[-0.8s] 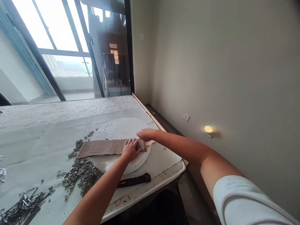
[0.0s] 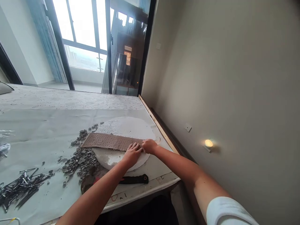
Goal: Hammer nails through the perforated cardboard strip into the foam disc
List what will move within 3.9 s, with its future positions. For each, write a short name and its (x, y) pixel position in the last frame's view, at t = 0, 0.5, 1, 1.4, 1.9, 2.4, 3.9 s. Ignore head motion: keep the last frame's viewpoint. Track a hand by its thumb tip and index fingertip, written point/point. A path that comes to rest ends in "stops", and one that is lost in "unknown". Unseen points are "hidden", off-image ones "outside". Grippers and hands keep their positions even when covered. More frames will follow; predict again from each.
right hand: (141, 151)/(142, 148) (144, 148)/(142, 144) (143, 151)/(145, 149) (141, 153)/(142, 151) (139, 154)/(140, 150) (141, 153)/(140, 148) (138, 158)/(138, 154)

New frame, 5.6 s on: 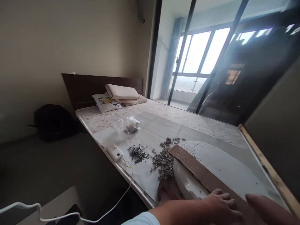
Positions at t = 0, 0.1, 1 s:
perforated brown cardboard strip: (204, 176) (205, 174) (202, 163)
left hand: (236, 221)/(238, 218) (235, 216)/(238, 211) (186, 192)/(182, 200)

